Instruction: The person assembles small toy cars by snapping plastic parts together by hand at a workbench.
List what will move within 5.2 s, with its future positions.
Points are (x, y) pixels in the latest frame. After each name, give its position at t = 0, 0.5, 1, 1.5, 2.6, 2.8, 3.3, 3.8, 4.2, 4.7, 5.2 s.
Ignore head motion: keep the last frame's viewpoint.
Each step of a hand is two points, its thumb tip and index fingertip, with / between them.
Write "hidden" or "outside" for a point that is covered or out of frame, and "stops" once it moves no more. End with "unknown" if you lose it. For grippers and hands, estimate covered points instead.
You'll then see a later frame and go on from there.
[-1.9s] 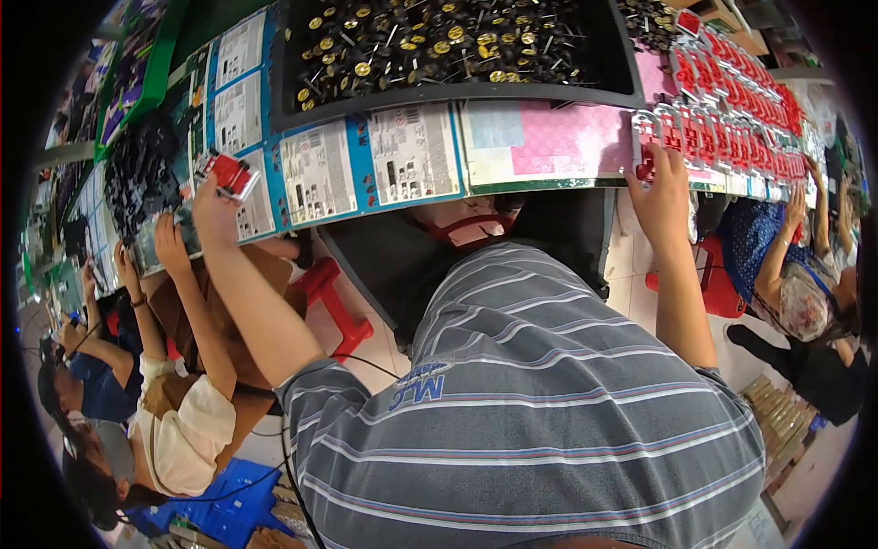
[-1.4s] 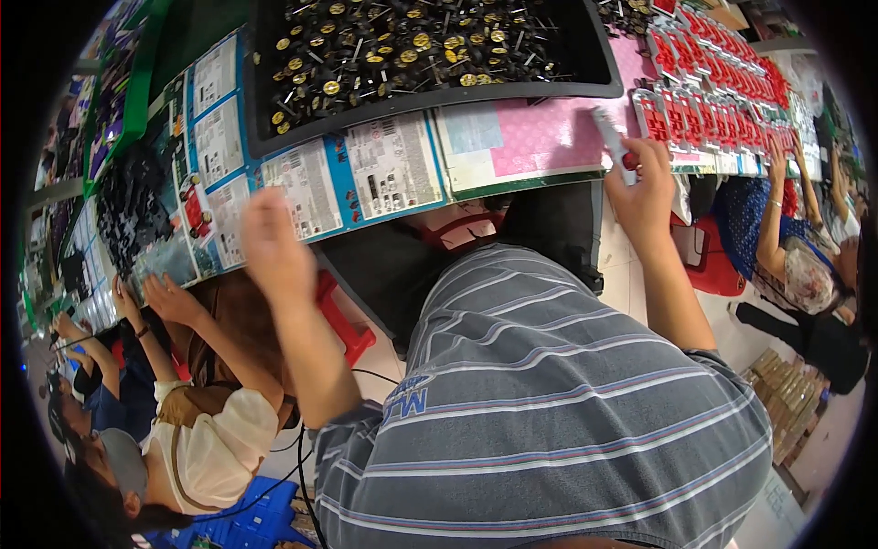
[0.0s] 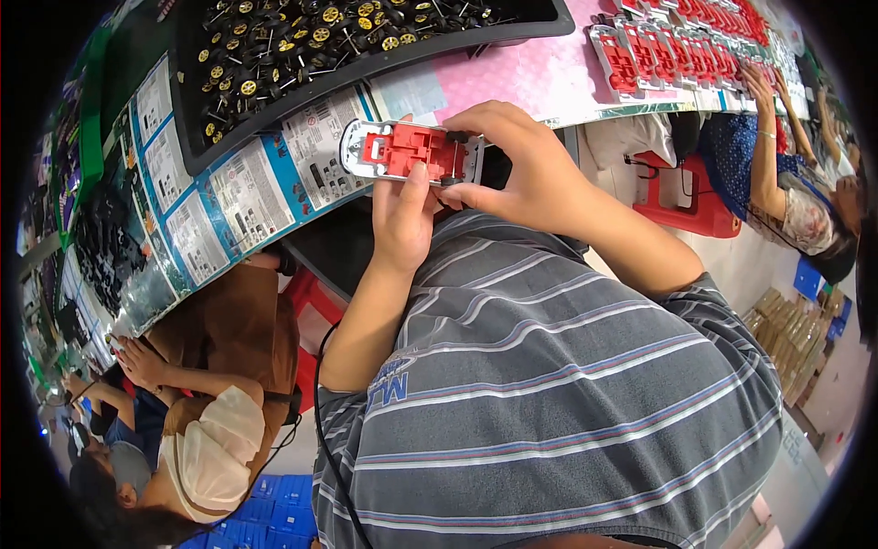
white toy car body with red interior: (412, 152) (397, 170) (398, 170) (404, 171) (465, 246) (466, 254) (483, 291) (465, 245) (430, 249) (429, 253) hidden
metal axle with two black wheels: (454, 158) (439, 167) (442, 169) (447, 168) hidden hidden (498, 281) (479, 252) (462, 228) (463, 232) hidden
metal axle with two black wheels: hidden hidden hidden (492, 0) (441, 230) (443, 241) (449, 256) (437, 227) (493, 230) (481, 237) (483, 240)
left hand: (415, 165)/(410, 122) (402, 175)/(398, 136) (402, 177)/(402, 137) (410, 178)/(413, 137) (482, 254)/(484, 234) (478, 254)/(490, 242) (468, 273)/(477, 216) (475, 256)/(481, 235) (428, 241)/(414, 183) (431, 247)/(413, 189) unknown
right hand: (461, 189)/(456, 129) (472, 85)/(477, 54) outside (486, 12)/outside (449, 259)/(448, 210) (462, 263)/(455, 212) (479, 274)/(461, 235) (444, 255)/(438, 195) (497, 259)/(493, 198) (486, 266)/(482, 213) (488, 269)/(481, 217)

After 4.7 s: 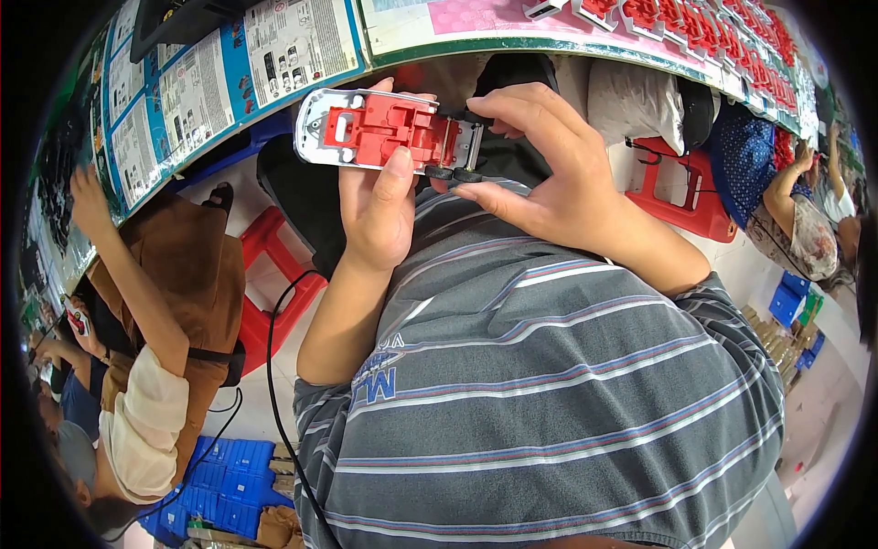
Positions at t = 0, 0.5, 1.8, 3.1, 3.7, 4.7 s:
white toy car body with red interior: (388, 133) hidden (358, 148) (393, 137) (212, 141) (81, 132)
white toy car body with red interior: (546, 7) (546, 7) (546, 7) (546, 7) (546, 7) (485, 41)
metal axle with two black wheels: (444, 144) hidden (436, 146) hidden (281, 141) hidden
metal axle with two black wheels: (471, 145) (472, 152) (463, 148) (380, 126) (201, 137) hidden
right hand: (473, 193)/(477, 107) (474, 199)/(475, 112) (469, 195)/(463, 109) (381, 168)/(376, 93) (533, 31)/outside (548, 84)/(537, 60)

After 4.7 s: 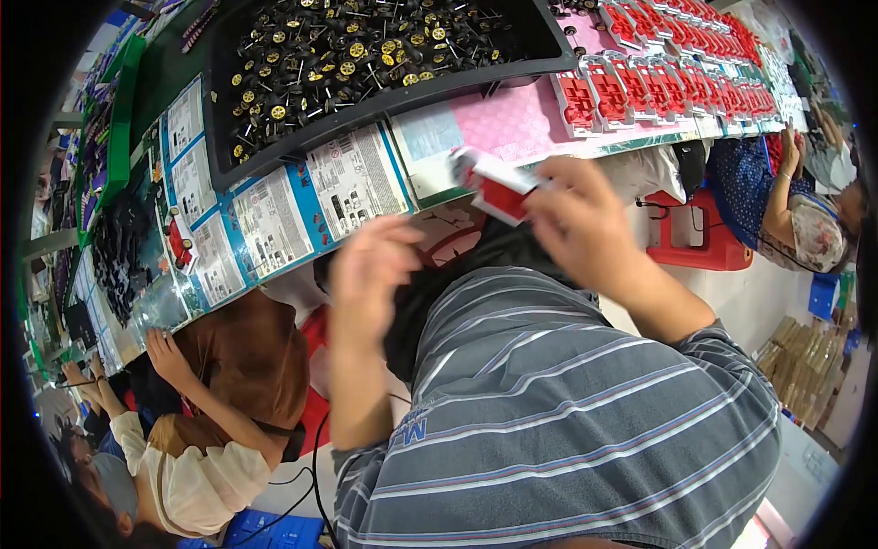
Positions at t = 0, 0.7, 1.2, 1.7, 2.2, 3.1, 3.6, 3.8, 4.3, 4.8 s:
white toy car body with red interior: (497, 185) (415, 254) (431, 230) (418, 256) (428, 256) (450, 250) (475, 251) (483, 249) (471, 242) (464, 243)
metal axle with two black wheels: hidden hidden (488, 207) (482, 234) (467, 249) (454, 233) (436, 238) (434, 232) (421, 222) (418, 221)
metal axle with two black wheels: hidden hidden hidden hidden hidden hidden hidden hidden (572, 86) (490, 246)
left hand: (341, 242)/(356, 216) (412, 263)/(396, 213) (464, 238)/(420, 201) (368, 255)/(376, 201) (382, 264)/(384, 208) (453, 258)/(430, 209) (462, 258)/(443, 211) (446, 250)/(440, 205) (436, 246)/(436, 205) (440, 240)/(428, 206)
right hand: (546, 209)/(534, 197) (487, 11)/(475, 11) (486, 236)/(480, 179) (481, 279)/(473, 202) (463, 284)/(459, 226) (454, 268)/(453, 203) (494, 205)/(501, 152) (575, 40)/(579, 29) (578, 82)/(574, 74) (501, 231)/(503, 210)

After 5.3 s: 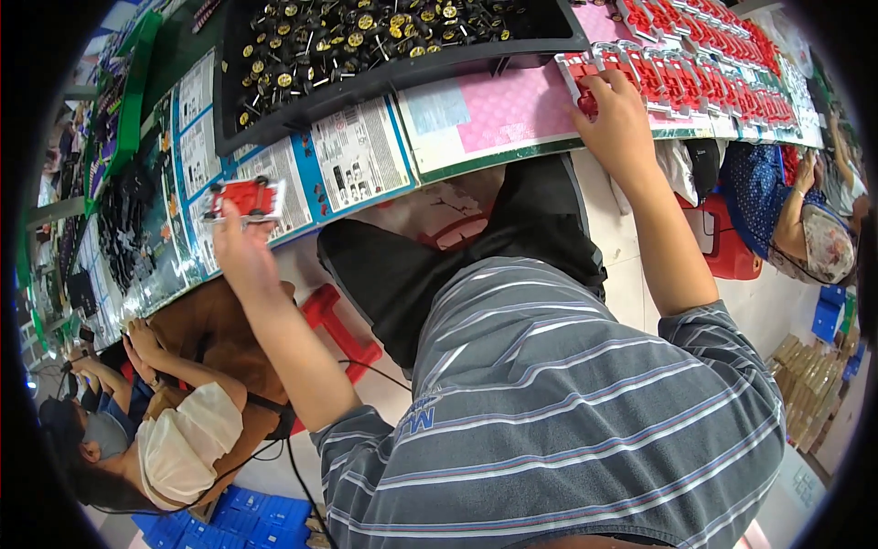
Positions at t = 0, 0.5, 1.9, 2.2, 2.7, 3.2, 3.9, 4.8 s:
white toy car body with red interior: (247, 200) (189, 210) (181, 226) (181, 226) hidden hidden hidden hidden
white toy car body with red interior: (582, 85) (581, 88) (427, 224) (436, 214) (441, 224) (439, 236) (431, 229) (424, 229)
metal axle with two black wheels: hidden hidden (507, 17) (503, 74) (479, 212) (479, 223) (472, 215) (459, 217)
left hand: (223, 206)/(237, 195) (179, 206)/(179, 222) (432, 220)/(436, 196) (443, 223)/(449, 187) (460, 235)/(447, 189) (468, 252)/(442, 198) (456, 248)/(436, 188) (443, 242)/(432, 197)
right hand: (577, 108)/(586, 81) (589, 123)/(589, 93) (507, 8)/outside (517, 98)/(516, 76) (494, 241)/(473, 188) (495, 253)/(471, 197) (503, 227)/(496, 171) (466, 35)/(476, 26)

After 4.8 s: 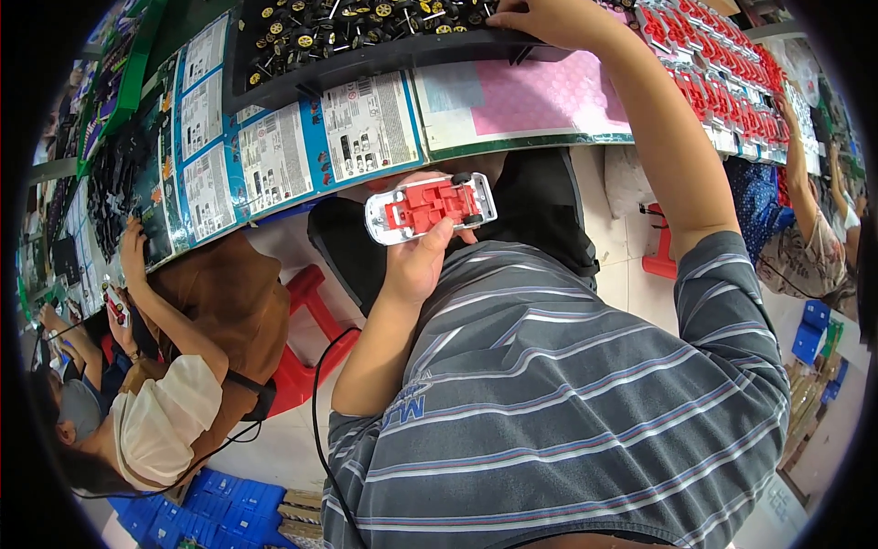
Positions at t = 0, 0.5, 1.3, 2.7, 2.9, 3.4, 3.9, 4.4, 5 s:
white toy car body with red interior: (431, 207) (441, 199) (434, 214) (430, 225) (430, 224) (433, 226) (432, 223) (430, 222) (447, 229)
metal axle with two black wheels: (466, 199) (477, 192) (473, 205) (474, 212) (475, 211) (476, 214) (477, 211) (469, 213) (488, 229)
metal axle with two black wheels: hidden hidden (493, 194) (495, 207) (496, 207) (497, 213) (497, 208) (510, 195) (506, 183)
left hand: (449, 222)/(440, 177) (457, 214)/(451, 168) (455, 233)/(438, 175) (461, 242)/(435, 184) (462, 242)/(435, 184) (462, 243)/(438, 185) (464, 243)/(438, 182) (448, 244)/(429, 181) (463, 257)/(463, 191)
right hand: (490, 23)/(499, 16) (480, 27)/(489, 23) (509, 221)/(512, 188) (500, 242)/(499, 223) (498, 246)/(502, 225) (497, 249)/(495, 206) (496, 247)/(490, 184) (520, 233)/(501, 182) (520, 188)/(502, 175)

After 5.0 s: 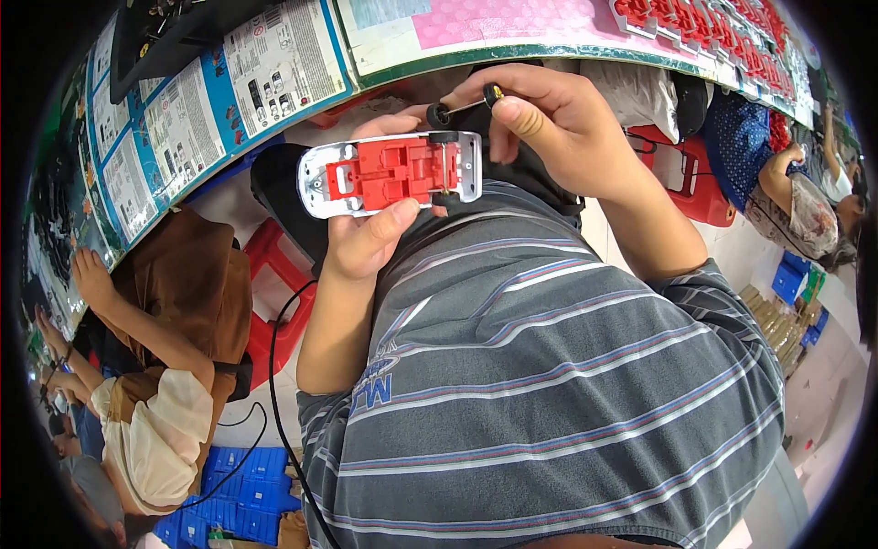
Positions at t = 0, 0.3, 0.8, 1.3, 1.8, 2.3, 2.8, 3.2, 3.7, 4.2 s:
white toy car body with red interior: (390, 173) (403, 182) (413, 184) (415, 181) (408, 176) (408, 181) (402, 175) (396, 159) (384, 153) (368, 137)
metal axle with two black wheels: (444, 167) (460, 181) (472, 185) (475, 180) (466, 175) (464, 186) (457, 181) (448, 170) (437, 157) hidden
metal axle with two black wheels: (465, 106) (459, 104) (468, 104) (459, 100) (437, 92) (425, 110) (422, 108) (365, 156) (333, 150) (334, 135)
left hand: (413, 209)/(408, 120) (428, 219)/(426, 122) (443, 225)/(436, 123) (445, 219)/(439, 123) (435, 210)/(428, 116) (435, 215)/(430, 126) (425, 207)/(425, 116) (427, 198)/(422, 130) (397, 177)/(387, 114) (396, 176)/(391, 134)
right hand: (486, 111)/(460, 95) (489, 103)/(461, 88) (483, 97)/(483, 66) (482, 88)/(478, 59) (481, 93)/(451, 66) (448, 137)/(412, 83) (436, 134)/(416, 83) (379, 194)/(370, 112) (441, 85)/(442, 33) (346, 182)/(338, 98)

